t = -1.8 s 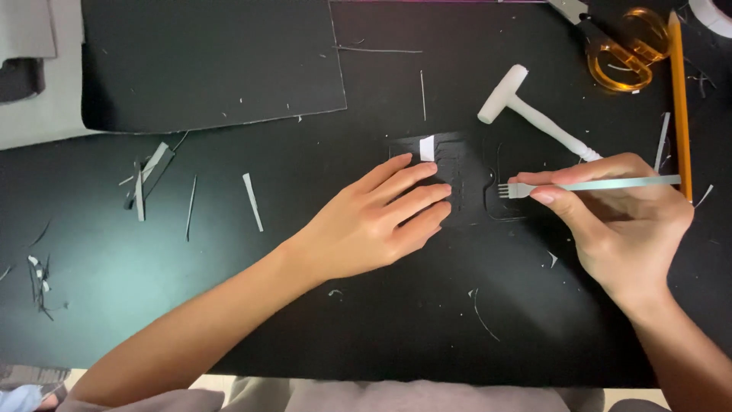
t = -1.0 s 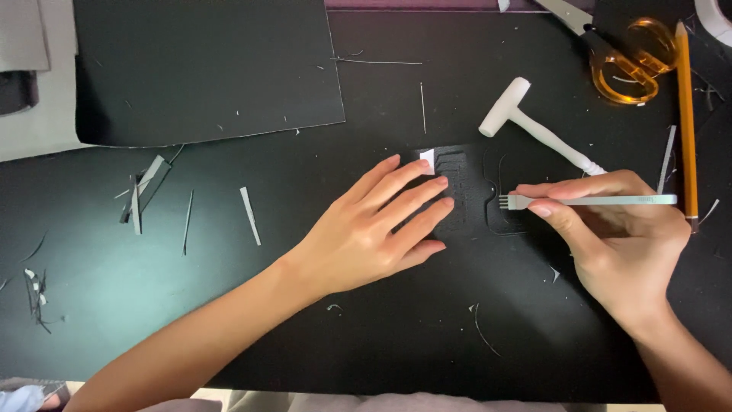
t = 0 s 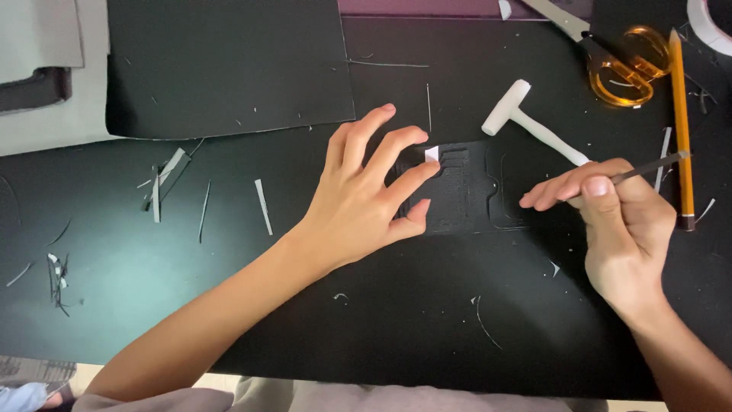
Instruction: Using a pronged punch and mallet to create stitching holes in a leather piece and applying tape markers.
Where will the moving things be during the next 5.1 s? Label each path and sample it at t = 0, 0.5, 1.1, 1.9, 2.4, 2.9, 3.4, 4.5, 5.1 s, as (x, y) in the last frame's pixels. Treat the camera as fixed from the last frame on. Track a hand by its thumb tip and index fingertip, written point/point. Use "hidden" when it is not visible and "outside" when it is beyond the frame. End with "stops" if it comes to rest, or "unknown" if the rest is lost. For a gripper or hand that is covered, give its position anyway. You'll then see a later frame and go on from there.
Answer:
metal pronged stitching punch: (623, 176) (616, 177) (523, 269) (514, 265) stops
left hand: (423, 192)/(427, 168) (401, 172)/(423, 135) (360, 200)/(391, 187) (356, 192)/(394, 180) (369, 210)/(396, 214) (358, 190)/(393, 179) (322, 166)/(359, 152) (343, 181)/(379, 171) (361, 202)/(396, 195)
right hand: (593, 180)/(565, 195) (587, 180)/(557, 197) (497, 231)/(481, 219) (497, 230)/(479, 226) (498, 229)/(481, 223) (510, 226)/(482, 223) (513, 225)/(480, 225) (501, 232)/(481, 223) (516, 226)/(481, 226)

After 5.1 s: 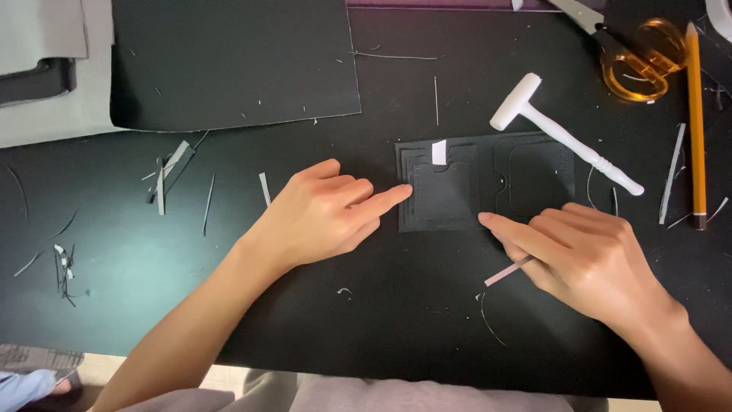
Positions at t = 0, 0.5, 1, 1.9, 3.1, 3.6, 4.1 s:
metal pronged stitching punch: (522, 263) (522, 262) (521, 260) (532, 259) (526, 263) (521, 260) (558, 221)
left hand: (367, 197)/(402, 191) (375, 211)/(411, 208) (375, 214)/(410, 208) (379, 215)/(390, 226) (390, 221)/(413, 212) (433, 241)/(437, 169) (438, 260)/(448, 176)
right hand: (524, 223)/(489, 223) (531, 222)/(490, 222) (510, 225)/(491, 218) (516, 224)/(501, 218) (504, 233)/(486, 215) (505, 234)/(489, 215) (558, 209)/(534, 196)

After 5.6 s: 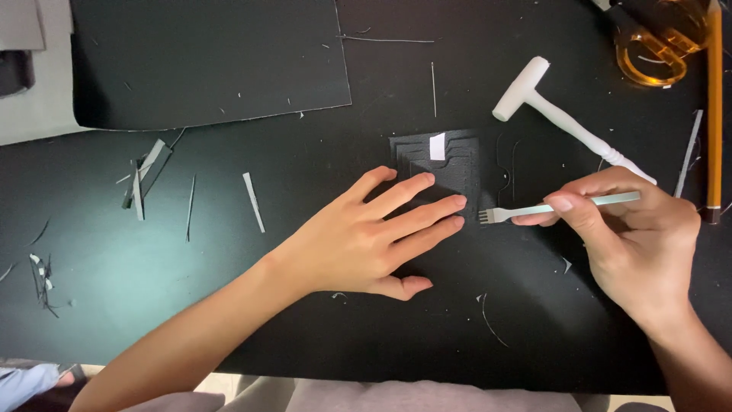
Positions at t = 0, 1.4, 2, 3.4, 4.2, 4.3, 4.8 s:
metal pronged stitching punch: (557, 207) (556, 215) (558, 214) (554, 216) (548, 218) (547, 220) (528, 230)
left hand: (435, 278)/(453, 219) (433, 276)/(455, 219) (432, 274)/(453, 220) (432, 275)/(455, 220) (433, 274)/(454, 220) (433, 274)/(455, 221) (461, 246)/(475, 211)
right hand: (555, 188)/(552, 210) (553, 199)/(558, 209) (553, 201)/(560, 208) (549, 203)/(558, 209) (535, 204)/(529, 209) (528, 212)/(533, 209) (495, 226)/(514, 219)

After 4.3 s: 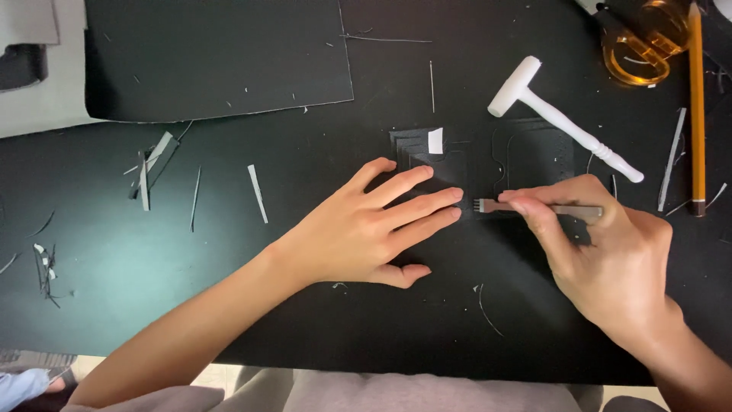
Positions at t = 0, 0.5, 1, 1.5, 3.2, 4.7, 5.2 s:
metal pronged stitching punch: (540, 208) (522, 216) (527, 210) (515, 215) (508, 205) (513, 209) (527, 198)
white mallet: (560, 120) (560, 120) (560, 120) (563, 118) outside (638, 226) outside
left hand: (431, 263)/(453, 210) (459, 231)/(472, 194) (530, 219)/(536, 216) (515, 228)/(518, 221) (504, 224)/(482, 233) (508, 230)/(487, 236) (515, 231)/(487, 236)
right hand: (522, 200)/(527, 198) (491, 215)/(509, 207) (496, 207)/(515, 199) (590, 140)/(604, 118) outside/(724, 258) (659, 292)/(657, 284) outside

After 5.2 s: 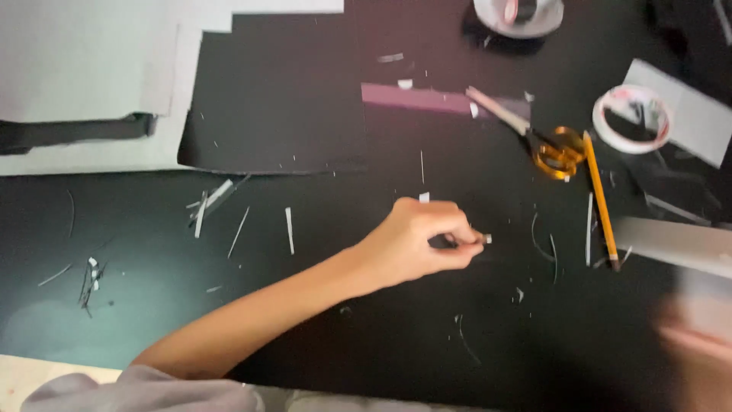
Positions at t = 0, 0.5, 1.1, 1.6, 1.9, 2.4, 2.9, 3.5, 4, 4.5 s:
metal pronged stitching punch: (483, 239) (474, 260) (474, 244) (480, 247) (487, 251) (481, 268) (550, 234) (571, 250) (583, 236) (572, 247)
white mallet: (707, 286) (680, 294) (625, 240) (517, 202) stops
black leather wallet piece: (464, 231) (464, 231) (464, 231) (464, 231) (464, 231) (464, 231) (464, 231) (449, 245) (421, 185) (443, 230)
left hand: (475, 258)/(458, 259) (469, 261)/(451, 264) (470, 261)/(451, 263) (453, 252)/(462, 242) (442, 252)/(440, 255) (430, 256)/(433, 256) (434, 254)/(441, 258) (448, 265)/(435, 211) (406, 190)/(411, 175) (436, 266)/(419, 222)
right hand: outside/(703, 306) (605, 326)/(618, 318) (618, 300)/(621, 284) (480, 266)/(494, 217) (463, 257)/(464, 248) (462, 257)/(459, 256) (523, 236)/(531, 233) (567, 246)/(561, 249) (579, 233)/(575, 235) (555, 249)/(556, 242)

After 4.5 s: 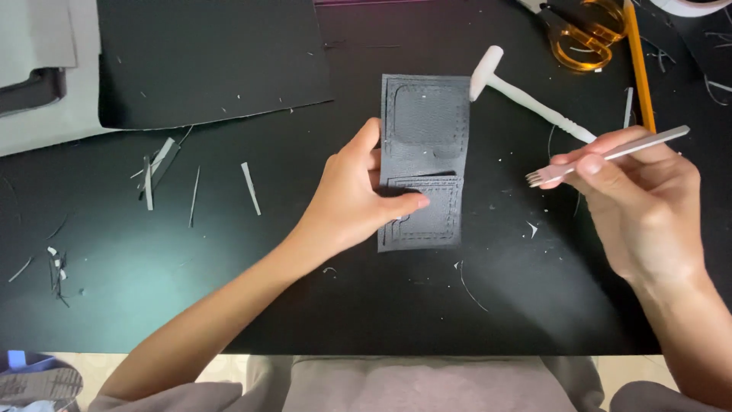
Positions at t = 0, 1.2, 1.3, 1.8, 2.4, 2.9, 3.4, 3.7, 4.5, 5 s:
metal pronged stitching punch: (606, 157) (530, 180) (530, 183) (534, 241) (512, 288) (514, 287) (504, 280) (503, 278) (493, 268) (493, 269)
left hand: (427, 206)/(400, 153) (437, 247)/(434, 203) (437, 249)/(434, 204) (432, 240)/(435, 206) (430, 244)/(431, 205) (429, 245)/(433, 206) (367, 203)/(360, 178) (377, 236)/(365, 211) (396, 257)/(391, 212) (371, 243)/(364, 208)
right hand: (583, 163)/(585, 154) (500, 194)/(508, 190) (499, 197)/(506, 193) (522, 213)/(492, 219) (500, 235)/(457, 244) (491, 241)/(457, 243) (490, 241)/(452, 233) (471, 245)/(451, 230) (457, 243)/(445, 218) (460, 240)/(445, 217)

